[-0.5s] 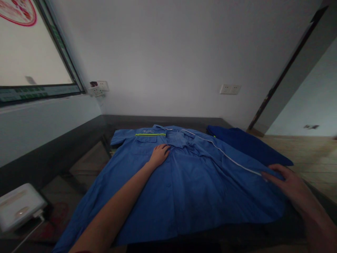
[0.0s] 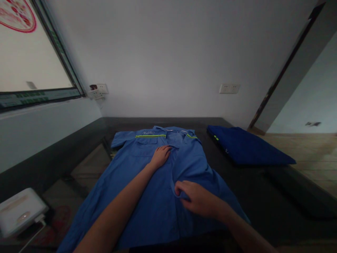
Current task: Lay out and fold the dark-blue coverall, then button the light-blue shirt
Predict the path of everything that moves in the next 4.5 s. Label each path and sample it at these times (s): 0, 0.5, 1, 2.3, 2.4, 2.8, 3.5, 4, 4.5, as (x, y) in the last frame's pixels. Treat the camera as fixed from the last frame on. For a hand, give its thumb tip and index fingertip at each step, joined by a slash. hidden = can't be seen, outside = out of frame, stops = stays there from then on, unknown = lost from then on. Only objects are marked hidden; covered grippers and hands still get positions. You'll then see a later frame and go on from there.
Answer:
light-blue work shirt: (161, 179) (165, 176) (169, 169) (162, 173) (161, 172) (162, 175) (164, 177) stops
left hand: (170, 152)/(172, 148) (174, 144)/(177, 140) unknown
right hand: (186, 201)/(177, 198) (188, 220)/(176, 205) (185, 226)/(177, 211) (200, 143)/(198, 145) (199, 142)/(198, 143) (192, 143)/(195, 141) (216, 135)/(218, 131) (208, 140)/(205, 136) (215, 133)/(213, 129)

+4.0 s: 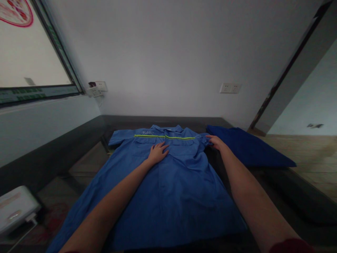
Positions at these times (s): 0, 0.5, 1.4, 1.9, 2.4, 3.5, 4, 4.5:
right hand: (206, 141)/(204, 136) (214, 134)/(212, 129) (219, 189)/(223, 192) (238, 199)/(238, 206) (233, 204)/(225, 196) (205, 146)/(207, 150) (194, 148)/(193, 144) (193, 151)/(192, 146)

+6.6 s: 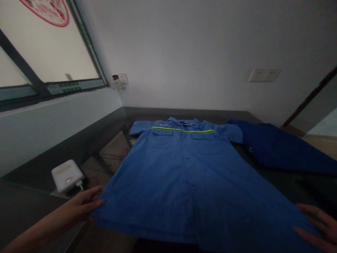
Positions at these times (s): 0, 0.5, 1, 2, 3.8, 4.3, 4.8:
left hand: (106, 197)/(114, 193) (111, 209)/(109, 219) (110, 213)/(108, 208) (182, 226)/(182, 231) (103, 233)/(107, 228) unknown

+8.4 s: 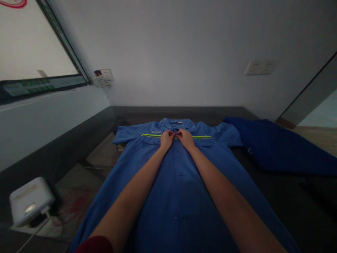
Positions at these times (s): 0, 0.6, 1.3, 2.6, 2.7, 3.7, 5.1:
left hand: (174, 134)/(174, 134) (174, 137)/(174, 133) (175, 134)/(174, 136) (174, 134)/(173, 135) (173, 134)/(173, 134) (175, 140)/(176, 134) (175, 154)/(174, 153)
right hand: (177, 136)/(176, 135) (177, 136)/(175, 136) (177, 131)/(177, 133) (176, 133)/(176, 134) (177, 133)/(176, 133) (180, 136)/(179, 133) (182, 151)/(178, 147)

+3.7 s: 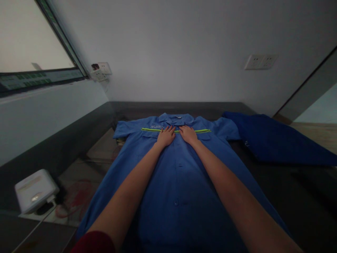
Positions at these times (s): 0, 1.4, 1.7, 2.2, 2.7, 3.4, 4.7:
left hand: (175, 134)/(176, 128) (175, 147)/(174, 146) (175, 147)/(174, 147) (176, 145)/(175, 145) (175, 145)/(176, 145) (175, 145)/(176, 145) (175, 143)/(174, 148)
right hand: (180, 130)/(178, 128) (181, 144)/(178, 141) (181, 144)/(178, 141) (180, 144)/(177, 142) (178, 143)/(176, 141) (180, 143)/(176, 142) (178, 142)/(178, 142)

